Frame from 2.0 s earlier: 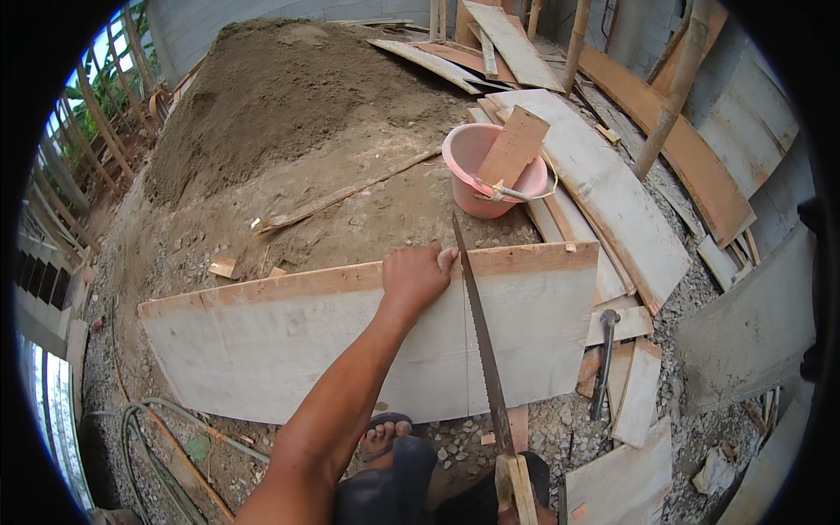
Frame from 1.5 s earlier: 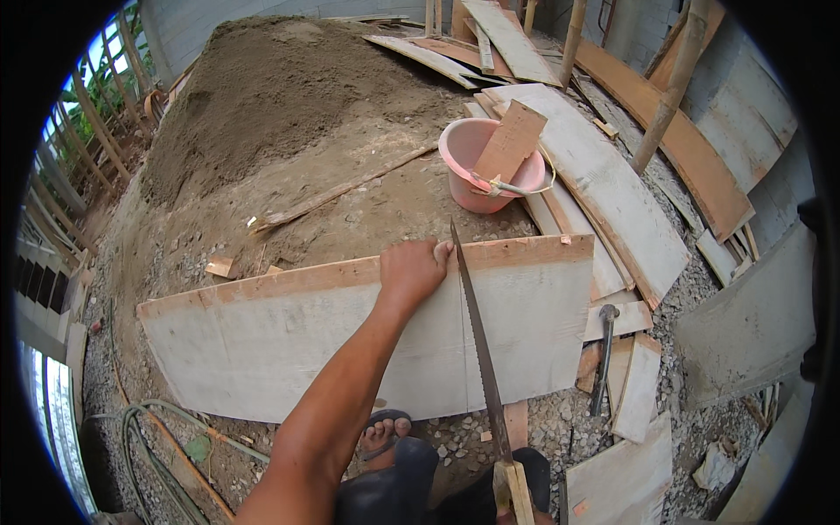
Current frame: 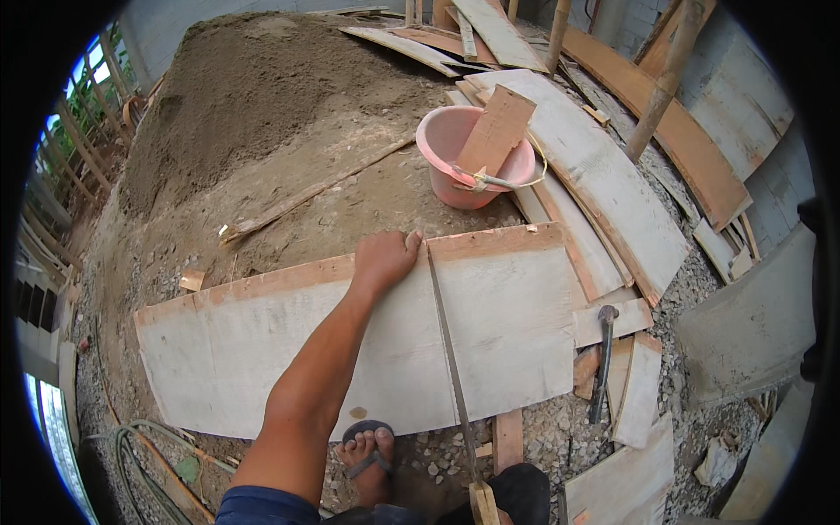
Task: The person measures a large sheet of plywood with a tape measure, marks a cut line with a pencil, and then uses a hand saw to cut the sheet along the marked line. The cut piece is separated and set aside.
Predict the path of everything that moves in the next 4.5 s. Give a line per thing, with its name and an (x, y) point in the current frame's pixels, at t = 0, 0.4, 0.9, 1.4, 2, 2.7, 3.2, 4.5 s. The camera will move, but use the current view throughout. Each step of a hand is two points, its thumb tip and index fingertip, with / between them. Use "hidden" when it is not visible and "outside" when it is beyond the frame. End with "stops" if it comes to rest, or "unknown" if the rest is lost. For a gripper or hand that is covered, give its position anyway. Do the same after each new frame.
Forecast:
hand saw with yellow wooden handle: (461, 407) (436, 308) (452, 326) (449, 328) (563, 493) (565, 474) (507, 455) (488, 422)
large grey plywood sheet with brown edge strip: (374, 339) (371, 335) (363, 338) (385, 329) (387, 337) (393, 335) (380, 337) (374, 328)
left hand: (419, 233)/(399, 253) (420, 234)/(404, 252) (421, 238)/(405, 255) (413, 241)/(402, 247) (412, 239)/(386, 256) (412, 240)/(387, 255) (415, 246)/(389, 268) (408, 225)/(387, 246)
right hand: (479, 503)/(490, 475) (444, 370)/(453, 346) (487, 445)/(500, 415) (435, 433)/(460, 388) outside/(541, 511) outside/(549, 490) outside/(516, 497) outside/(514, 491)

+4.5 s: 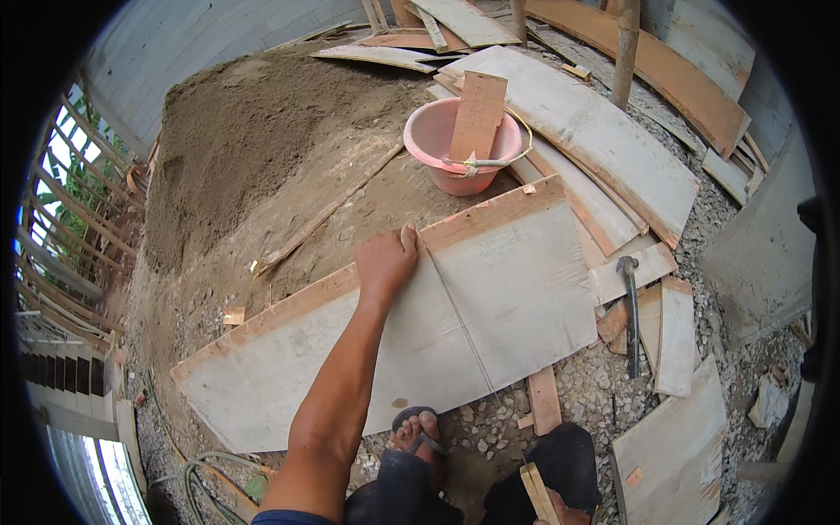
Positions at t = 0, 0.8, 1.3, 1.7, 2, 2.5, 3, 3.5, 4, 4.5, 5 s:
hand saw with yellow wooden handle: (488, 381) (447, 297) (463, 343) stops
large grey plywood sheet with brown edge strip: (400, 322) (403, 316) (432, 327) (443, 331) (455, 334) (490, 325) (486, 330) (491, 333) (430, 342) (420, 337) (415, 343)
short reddish-brown wooden plank: (543, 398) (543, 398) (537, 378) (534, 374) (540, 395) (540, 395) (540, 395) (533, 385) (482, 397) (478, 395) (450, 408)
left hand: (410, 224)/(398, 246) (407, 217)/(397, 239) (405, 235)/(393, 242) (407, 247)/(387, 261) (413, 264)/(394, 260) (447, 253)/(425, 256) (507, 263)/(479, 239) (502, 303)/(485, 262) (392, 324)/(372, 293) (393, 297)/(369, 276) (400, 304)/(371, 283)
right hand: (531, 490)/(536, 448) (457, 394)/(486, 349) (525, 401)/(553, 381) (521, 392)/(546, 370) (591, 336)/(600, 327) (622, 262)/(613, 257) (578, 404)/(583, 400) (524, 395)/(542, 378) (474, 414)/(496, 389) (468, 419)/(482, 394) (452, 421)/(463, 400)

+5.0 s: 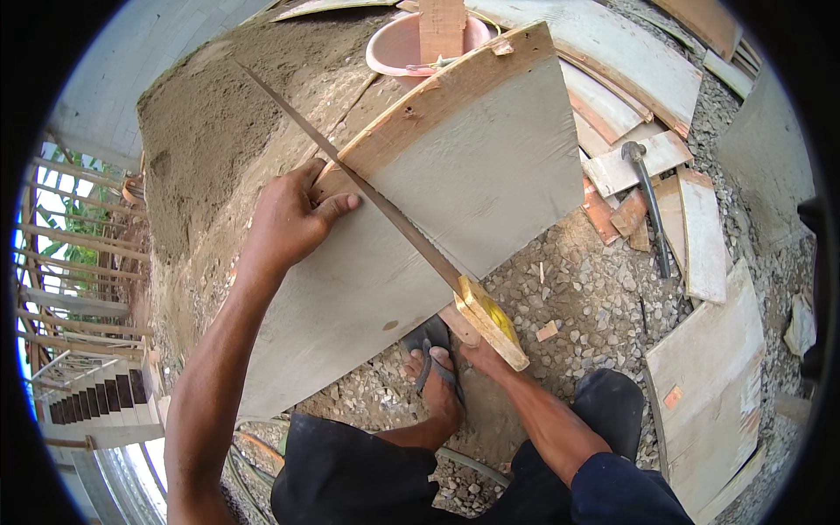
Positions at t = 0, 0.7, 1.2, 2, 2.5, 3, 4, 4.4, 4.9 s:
hand saw with yellow wooden handle: (413, 236) (413, 236) (395, 224) (370, 172) (397, 210) (364, 163) (335, 161) (368, 160) (357, 161)
large grey plywood sheet with brown edge strip: (387, 243) (364, 246) (354, 237) (363, 214) (368, 223) (370, 218) (380, 223) (380, 222) (378, 216)
left hand: (360, 200)/(331, 188) (353, 169)/(323, 155) (354, 167)/(328, 160) (331, 124)/(330, 156) (340, 123)/(339, 149) (347, 126)/(346, 152) (351, 132)/(353, 155) stops
right hand: (467, 341)/(476, 317) (500, 337)/(524, 276) (456, 326)/(467, 258) (430, 272)/(436, 232) (471, 329)/(477, 294) (418, 240)/(423, 215) (454, 278)/(460, 246) (454, 277)/(471, 232) (501, 216)/(507, 231)

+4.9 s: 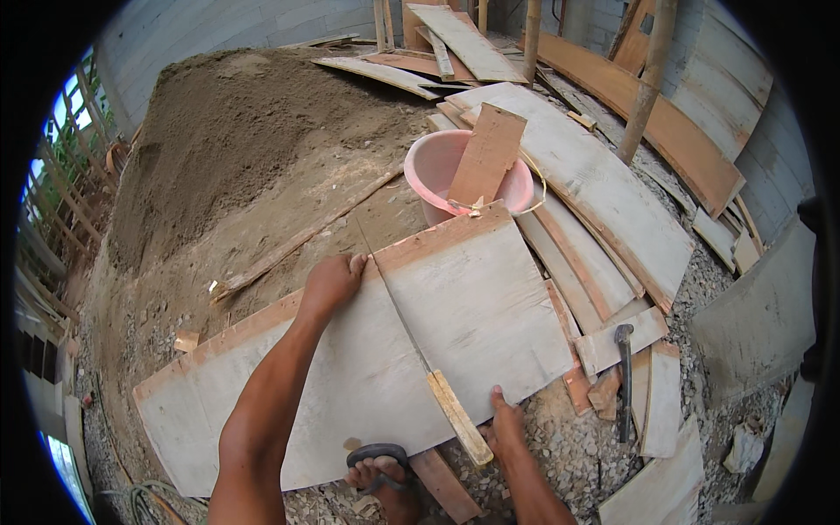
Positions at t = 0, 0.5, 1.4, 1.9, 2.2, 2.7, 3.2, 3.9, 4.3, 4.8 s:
hand saw with yellow wooden handle: (420, 354) (420, 354) (392, 333) (421, 361) (397, 334) (405, 310) (400, 324) (434, 374) (422, 357) (423, 338)
large grey plywood sheet with brown edge strip: (367, 354) (361, 348) (354, 354) (358, 348) (367, 346) (372, 339) (372, 336) (364, 340) (363, 347) (356, 345)
left hand: (362, 255)/(352, 268) (357, 252)/(351, 260) (352, 242)/(343, 267) (338, 236)/(330, 260) (340, 247)/(330, 270) (341, 250)/(329, 276) (344, 253)/(332, 284) (344, 239)/(324, 271) (352, 241)/(331, 271) (348, 233)/(324, 261)
right hand: (493, 384)/(489, 392) (485, 376)/(487, 385) (437, 422)/(448, 384) outside/(487, 499) (436, 484)/(449, 450) (449, 438)/(458, 408) (433, 454)/(441, 421) (479, 487)/(490, 445) (464, 445)/(475, 414) (479, 441)/(487, 397)

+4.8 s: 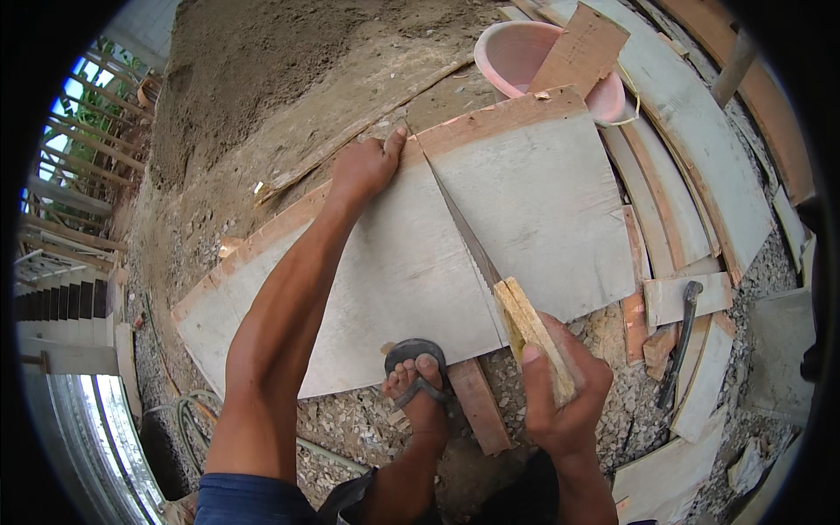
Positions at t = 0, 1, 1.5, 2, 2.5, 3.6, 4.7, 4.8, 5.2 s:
hand saw with yellow wooden handle: (487, 269) (491, 336) (484, 341) (540, 379) (597, 358) (464, 272) (460, 250) (449, 242) (451, 224)
large grey plywood sheet with brown edge strip: (409, 249) (412, 260) (416, 265) (423, 259) (433, 260) (433, 260) (414, 258) (402, 247) (380, 264)
left hand: (404, 125)/(377, 155) (431, 141)/(391, 165) (435, 141)/(395, 159) (429, 134)/(395, 155) (422, 128)/(390, 150) (426, 136)/(391, 155) (431, 139)/(389, 162) (426, 134)/(385, 151) (432, 127)/(395, 144)
right hand: (528, 392)/(548, 343) (499, 460)/(521, 408) (495, 447)/(513, 406) (562, 514)/(591, 476) (591, 514)/(620, 483) (476, 396)/(505, 349) (495, 390)/(516, 335) (480, 349)/(496, 308) (494, 328)/(497, 289)

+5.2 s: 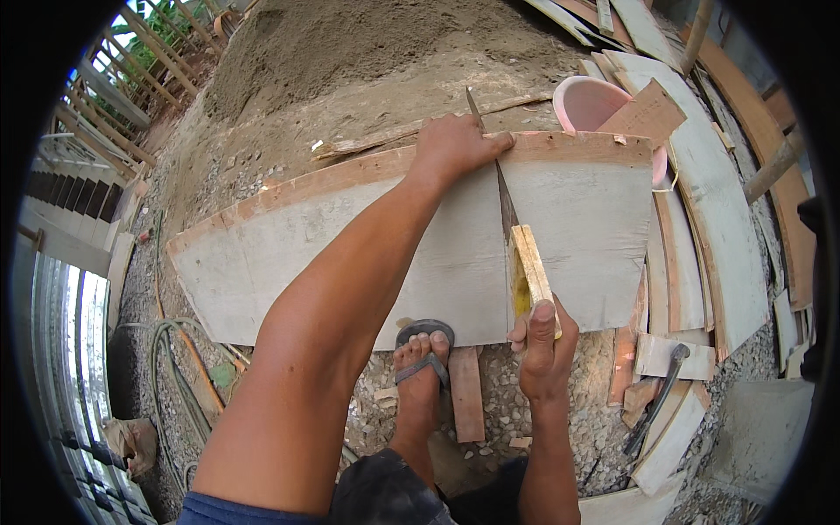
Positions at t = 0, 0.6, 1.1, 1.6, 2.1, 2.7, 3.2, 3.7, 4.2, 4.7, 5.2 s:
hand saw with yellow wooden handle: (509, 223) (509, 230) (522, 315) (519, 285) (508, 305) (501, 208) (502, 225) (503, 216) (517, 273) (523, 324) (522, 329)
large grey plywood sheet with brown edge strip: (427, 243) (421, 243) (428, 242) (426, 243) (446, 238) (440, 234) (433, 234) (433, 238) stops
left hand: (511, 143)/(472, 147) (512, 129)/(474, 148) (492, 118)/(464, 142) (483, 121)/(458, 144) (476, 127)/(450, 144) (476, 127)/(450, 147) (485, 122)/(458, 136) (480, 126)/(453, 143) stops
right hand: (524, 315)/(527, 291) (523, 353)/(537, 322) (529, 374)/(544, 336) (525, 376)/(537, 353) (491, 393)/(522, 355) (509, 289)/(520, 268) (518, 315)/(537, 284) (515, 308)/(529, 281) (520, 371)/(538, 344) (525, 409)/(545, 374) (524, 387)/(541, 358)

